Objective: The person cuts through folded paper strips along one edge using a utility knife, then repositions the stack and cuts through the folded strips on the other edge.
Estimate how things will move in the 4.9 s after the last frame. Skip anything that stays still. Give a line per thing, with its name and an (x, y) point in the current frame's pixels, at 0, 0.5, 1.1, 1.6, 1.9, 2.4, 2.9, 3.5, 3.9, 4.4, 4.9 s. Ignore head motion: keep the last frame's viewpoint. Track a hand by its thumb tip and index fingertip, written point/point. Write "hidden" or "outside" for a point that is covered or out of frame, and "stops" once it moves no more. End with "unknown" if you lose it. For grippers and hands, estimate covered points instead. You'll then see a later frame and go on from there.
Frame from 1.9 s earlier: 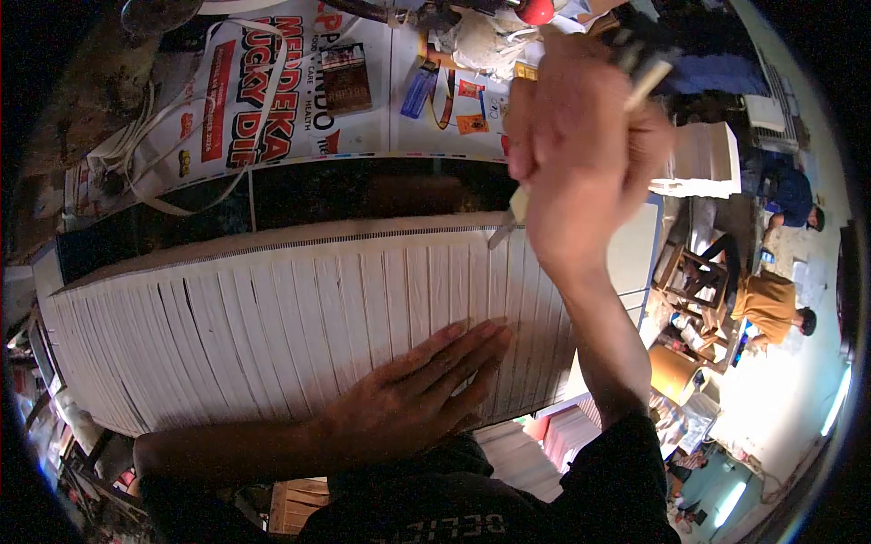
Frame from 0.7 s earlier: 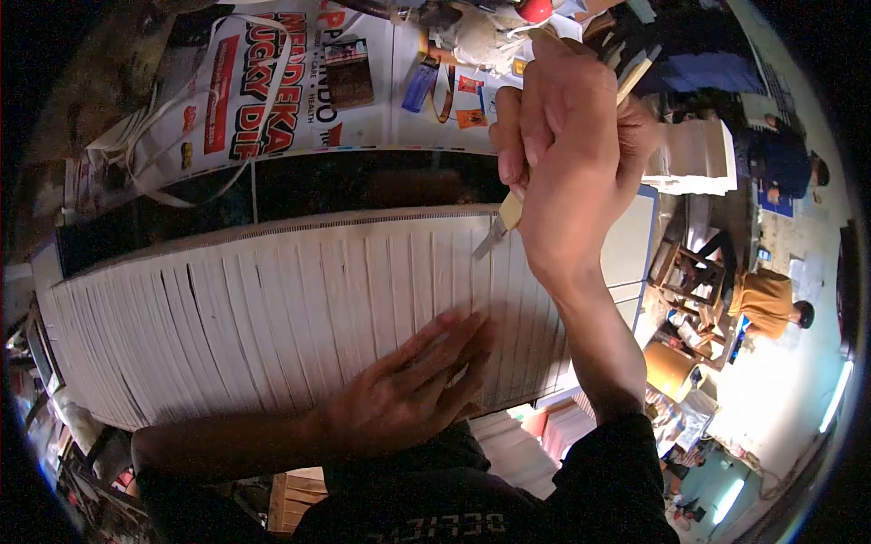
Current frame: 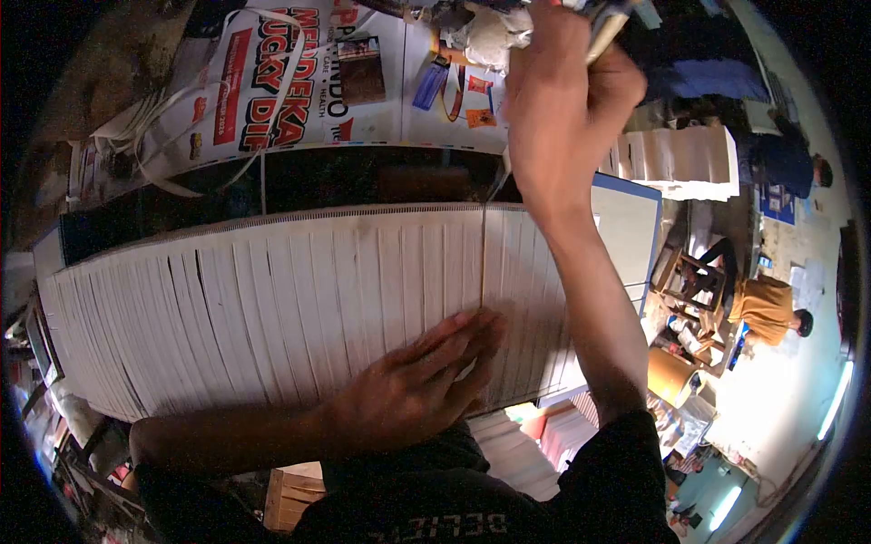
cream-handled utility knife: (561, 98) (564, 159) (554, 149) (529, 133) (503, 121) (547, 103) (530, 155) (516, 147) (499, 129) (505, 99) (605, 110)
left hand: (475, 401)/(490, 345) (475, 396)/(500, 341) (474, 393)/(500, 340) (474, 390)/(502, 343) (471, 389)/(500, 343) (472, 400)/(498, 344) (468, 396)/(496, 341) (474, 395)/(501, 343) (470, 394)/(499, 343) (468, 396)/(498, 341) (453, 398)/(467, 354)
right hand: (543, 3)/(522, 62) (596, 39)/(512, 84) (567, 22)/(491, 47) (514, 34)/(460, 69) (477, 24)/(447, 51) outside/(518, 33) (569, 10)/(515, 97) outside/(505, 77) (485, 1)/(472, 86) outside/(476, 45) (665, 42)/(603, 80)

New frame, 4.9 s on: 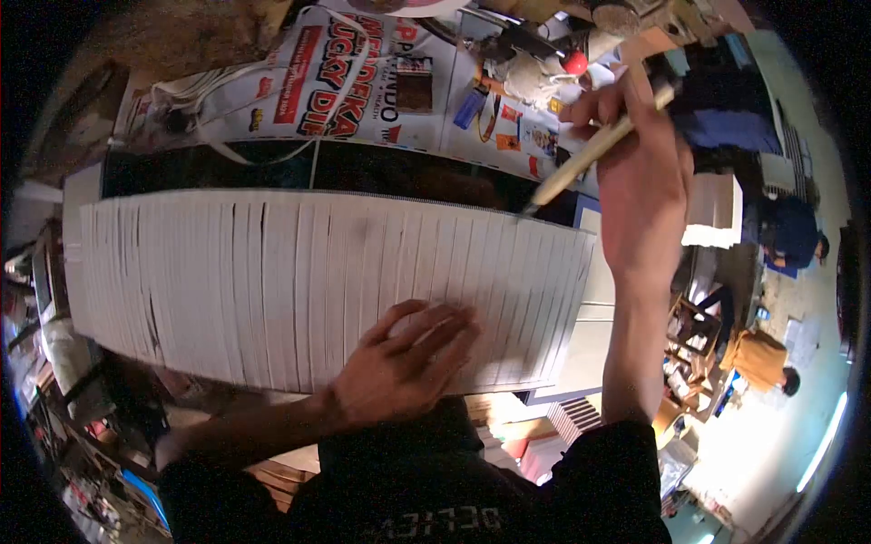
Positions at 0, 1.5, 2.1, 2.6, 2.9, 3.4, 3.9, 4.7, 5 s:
cream-handled utility knife: (596, 147) (579, 166) (517, 188) (488, 150) (480, 144) (512, 149) (462, 170) (487, 137) (444, 169)
left hand: (456, 371)/(475, 328) (436, 340)/(437, 288) (439, 339)/(436, 293) (439, 337)/(435, 289) (439, 337)/(435, 288) (420, 331)/(428, 296) (418, 323)/(418, 294) (400, 320)/(398, 290) (401, 322)/(398, 293)
right hand: (642, 103)/(598, 127) (613, 12)/(583, 57) (564, 13)/(548, 112) outside/(484, 73) outside/(460, 53) outside/(556, 54) outside/(456, 79) outside/(525, 33) outside/(461, 73)

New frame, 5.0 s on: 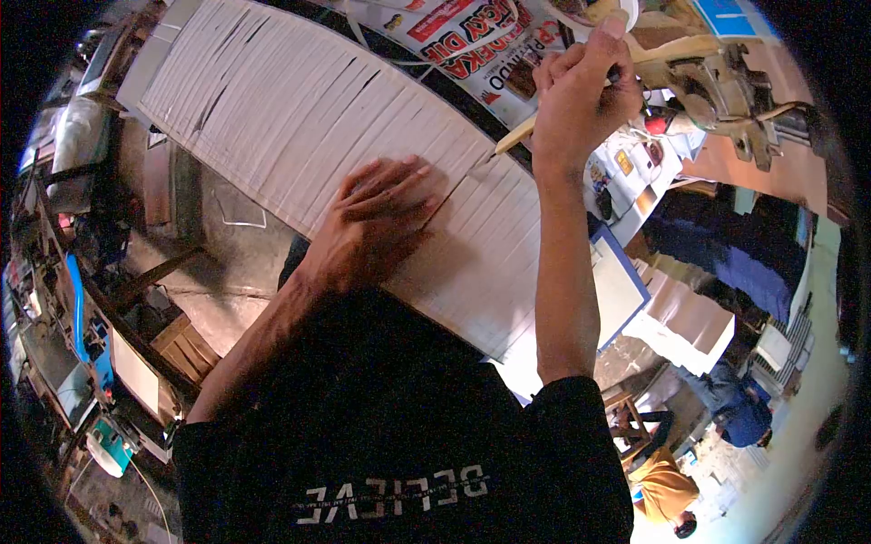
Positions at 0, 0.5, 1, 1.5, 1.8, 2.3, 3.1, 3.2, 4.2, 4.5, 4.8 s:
cream-handled utility knife: (539, 118) (549, 107) (552, 107) (537, 96) (558, 89) (520, 100) (501, 85) (502, 84) (494, 72) (489, 63) (584, 64)
left hand: (422, 225)/(435, 200) (424, 226)/(439, 197) (415, 222)/(430, 195) (414, 222)/(425, 195) (413, 222)/(428, 192) (398, 216)/(422, 190) (398, 230)/(416, 207) (397, 217)/(418, 199) (391, 217)/(397, 174) (390, 216)/(406, 190) (384, 193)/(394, 170)
right hand: (610, 25)/(584, 72) (609, 26)/(583, 43) (623, 18)/(600, 45) (598, 8)/(573, 33) (611, 16)/(594, 29) outside/(563, 41) outside/(529, 29) outside/(529, 26) outside/(520, 12) outside outside/(646, 12)

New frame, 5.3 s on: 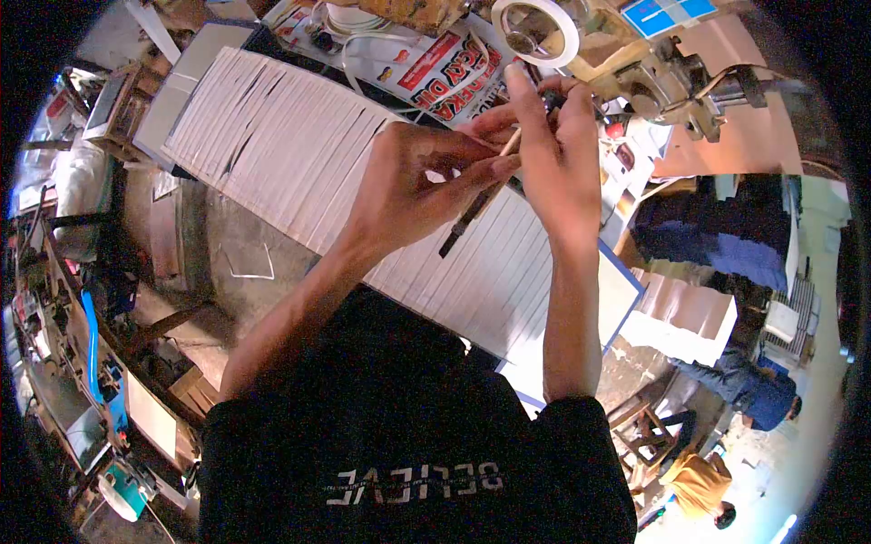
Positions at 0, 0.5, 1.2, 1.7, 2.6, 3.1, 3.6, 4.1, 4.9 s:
cream-handled utility knife: (505, 156) (497, 164) (477, 104) (455, 111) (446, 114) (466, 96) (452, 96) (446, 98) (432, 89)
left hand: (502, 166)/(495, 161) (468, 180)/(470, 162) (395, 255)/(417, 200) (384, 242)/(411, 194) (386, 239)/(406, 199) (386, 242)/(406, 195) (380, 225)/(402, 191) (380, 227)/(393, 198) (374, 211)/(381, 191)
right hand: (518, 68)/(525, 92) (542, 73)/(521, 102) (532, 20)/(516, 76) (486, 36)/(484, 72) (485, 30)/(477, 77) (497, 29)/(482, 64) (497, 16)/(489, 52) (484, 26)/(472, 68) (483, 3)/(473, 48)

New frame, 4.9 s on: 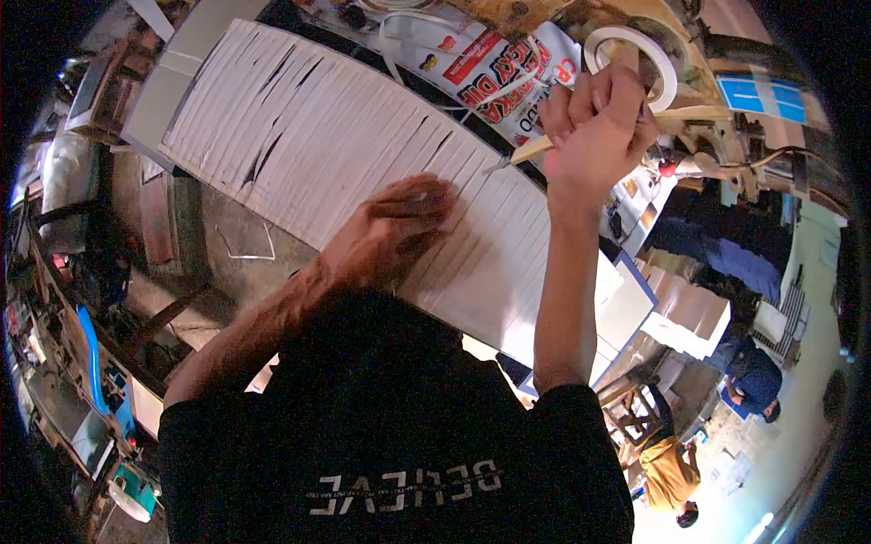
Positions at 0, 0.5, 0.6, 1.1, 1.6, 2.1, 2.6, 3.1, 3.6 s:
cream-handled utility knife: (550, 140) (543, 122) (527, 118) (535, 131) (529, 109) (533, 103) (522, 103) (543, 83) (502, 99)
left hand: (434, 236)/(443, 214) (438, 237)/(447, 214) (442, 239)/(449, 214) (411, 240)/(425, 220) (411, 235)/(425, 223) (408, 224)/(421, 200) (412, 227)/(418, 201) (409, 223)/(420, 198) (392, 200)/(410, 178)
right hand: (629, 60)/(606, 109) (603, 58)/(579, 97) (526, 51)/(538, 47) (608, 44)/(584, 102) (579, 38)/(553, 79) (613, 6)/(594, 67) (590, 16)/(569, 74) (583, 20)/(561, 39) (582, 2)/(558, 64)

